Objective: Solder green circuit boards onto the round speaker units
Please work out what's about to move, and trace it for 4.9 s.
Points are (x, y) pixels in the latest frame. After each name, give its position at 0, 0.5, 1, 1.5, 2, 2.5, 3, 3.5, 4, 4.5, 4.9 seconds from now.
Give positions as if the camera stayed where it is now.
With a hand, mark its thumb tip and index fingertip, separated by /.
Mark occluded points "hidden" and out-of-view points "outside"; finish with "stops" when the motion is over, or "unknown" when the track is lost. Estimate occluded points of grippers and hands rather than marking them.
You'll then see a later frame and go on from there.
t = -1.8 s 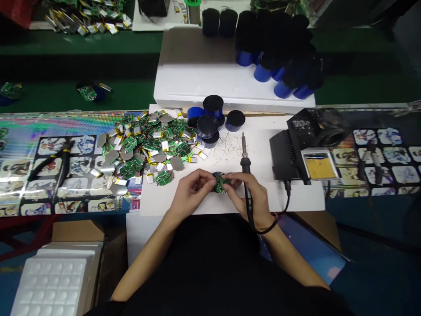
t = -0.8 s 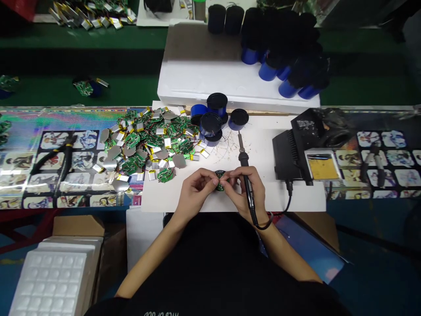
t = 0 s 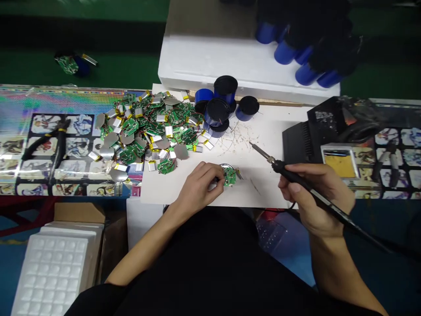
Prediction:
black soldering iron: (299, 182) (288, 202) (280, 198) (279, 195) (279, 196) (299, 190) (255, 186) (258, 181) (281, 225) (275, 222) (275, 223)
right hand: (286, 182)/(289, 169) (269, 194)/(273, 194) (260, 192)/(263, 192) (261, 189)/(264, 191) (262, 191)/(265, 193) (285, 187)/(291, 174) (232, 187)/(237, 177) (237, 184)/(239, 173) (265, 214)/(267, 206) (257, 211)/(256, 204) (257, 211)/(256, 204)

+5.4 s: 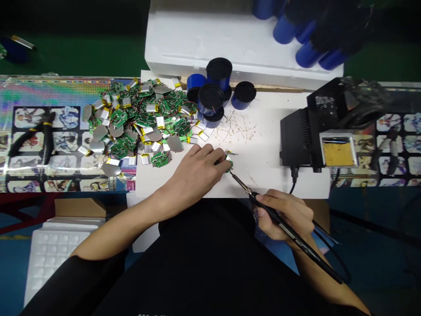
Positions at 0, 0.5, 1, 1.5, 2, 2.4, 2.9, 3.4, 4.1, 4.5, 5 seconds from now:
black soldering iron: (275, 216) (284, 195) (270, 150) (236, 116) (244, 128) (243, 178) (269, 173) (279, 159) (281, 162) (274, 164) (252, 168)
green circuit board with battery: (228, 162) (228, 163) (221, 161) outside (59, 7) outside stops
round blue speaker unit: (224, 160) (218, 163) (213, 166) (28, 10) (59, 19) outside stops
green circuit board with battery: hidden hidden hidden hidden hidden hidden (108, 47) (230, 144) (248, 154) (248, 154) (229, 163)
round blue speaker unit: (210, 99) (210, 99) (210, 99) (210, 99) (222, 111) (222, 165) (225, 165) (225, 165) (225, 164) (224, 160) (223, 158)
left hand: (221, 168)/(222, 169) (221, 168)/(222, 168) (223, 175)/(222, 169) (80, 51)/(64, 46) (100, 55)/(96, 47) (152, 89)/(151, 85) (102, 41)/(86, 43) (236, 149)/(225, 136) (221, 163)/(225, 150) (226, 172)/(228, 163) (218, 156)/(219, 151)
right hand: (258, 203)/(255, 196) (265, 188)/(283, 175) (249, 149)/(250, 141) (218, 121)/(218, 105) (221, 130)/(219, 120) (230, 179)/(223, 176) (248, 172)/(249, 164) (240, 160)/(262, 147) (239, 168)/(264, 149) (244, 167)/(257, 152) (229, 174)/(233, 161)

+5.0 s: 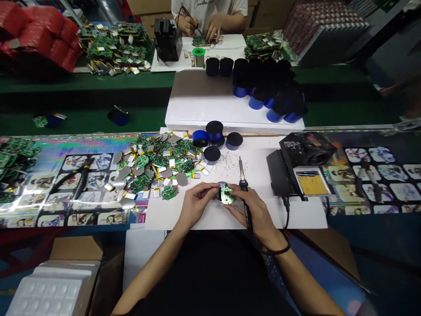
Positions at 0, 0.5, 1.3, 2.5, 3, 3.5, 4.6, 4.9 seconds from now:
black soldering iron: (245, 198) (236, 202) (242, 192) hidden hidden hidden (241, 192) (239, 194)
left hand: (217, 189)/(218, 184) (216, 190)/(213, 193) (222, 196)/(220, 197) unknown
right hand: (228, 204)/(229, 192) (220, 205)/(220, 196) (224, 194)/(227, 187) unknown

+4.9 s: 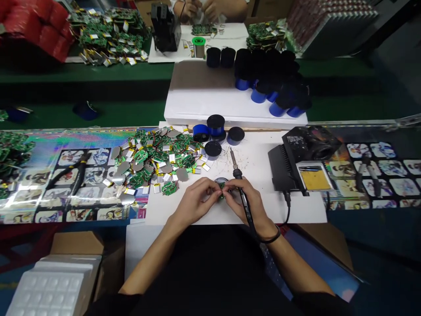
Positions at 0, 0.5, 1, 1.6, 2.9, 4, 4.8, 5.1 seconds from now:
black soldering iron: (241, 190) (241, 200) (240, 195) (281, 195) (262, 204) (262, 205) (243, 199) (244, 191)
right hand: (226, 192)/(226, 185) (228, 202)/(223, 195) (228, 200)/(224, 192) (266, 191)/(267, 186) (248, 204)/(247, 200) (248, 204)/(247, 200) (228, 203)/(229, 192) (228, 195)/(226, 185)

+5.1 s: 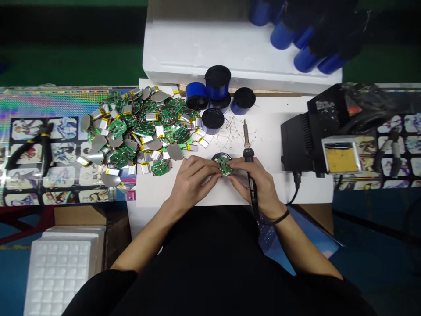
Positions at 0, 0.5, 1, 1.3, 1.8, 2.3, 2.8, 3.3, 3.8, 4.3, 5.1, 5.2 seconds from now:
black soldering iron: (251, 173) (250, 170) (295, 197) (278, 214) (270, 212) (268, 214) (278, 219) (291, 191) (242, 134) (239, 157) (273, 171) (275, 174)
green circuit board with battery: (224, 166) (225, 167) (227, 166) (228, 165) (228, 164) (228, 163) (229, 163) (230, 163) (207, 167) (78, 45) (26, 18) (26, 18)
round blue speaker unit: (222, 162) (221, 162) (223, 163) (224, 162) (225, 162) (225, 161) (227, 161) (226, 160) (202, 171) (81, 58) (30, 32) (30, 32)
round blue speaker unit: (212, 120) (212, 120) (212, 120) (212, 120) (212, 120) (212, 120) (212, 120) (212, 120) (212, 120) (219, 143) (222, 167) (222, 167)
left hand: (219, 173)/(221, 173) (219, 173)/(221, 171) (221, 169)/(221, 172) (222, 169)/(222, 171) (223, 169)/(221, 170) (222, 168)/(221, 170) (223, 168)/(220, 171) (221, 172)/(221, 171) (206, 177)/(203, 174) (94, 58)/(79, 50) (133, 96)/(120, 94) (123, 84)/(108, 86)
right hand: (231, 177)/(229, 166) (231, 173)/(229, 164) (281, 193)/(285, 178) (260, 206)/(265, 200) (252, 204)/(254, 199) (250, 205)/(253, 201) (259, 207)/(262, 204) (269, 184)/(288, 174) (225, 136)/(221, 124) (227, 157)/(218, 150) (269, 174)/(272, 155) (278, 174)/(279, 157)

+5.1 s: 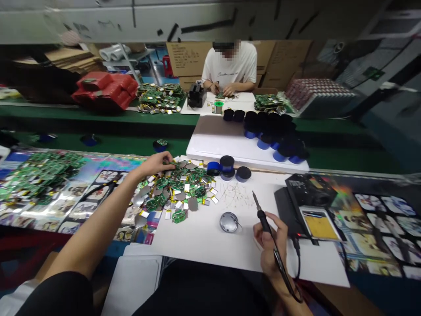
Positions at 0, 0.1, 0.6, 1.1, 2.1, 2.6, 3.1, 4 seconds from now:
black soldering iron: (266, 228) (270, 232) (269, 239) (270, 239) hidden hidden hidden (273, 220)
green circuit board: hidden (171, 163) (166, 176) (212, 210) hidden hidden hidden hidden
green circuit board with battery: hidden hidden hidden hidden hidden (175, 169) (177, 161) (250, 209)
left hand: (180, 166)/(171, 164) (178, 162)/(168, 160) (167, 177)/(161, 168) (215, 209)/(213, 202) (202, 128)/(199, 131) (177, 169)/(176, 168) (178, 160)/(172, 160) (236, 208)/(235, 203)
right hand: (264, 231)/(264, 214) (272, 233)/(272, 218) (263, 233)/(261, 226) (264, 233)/(262, 227) unknown

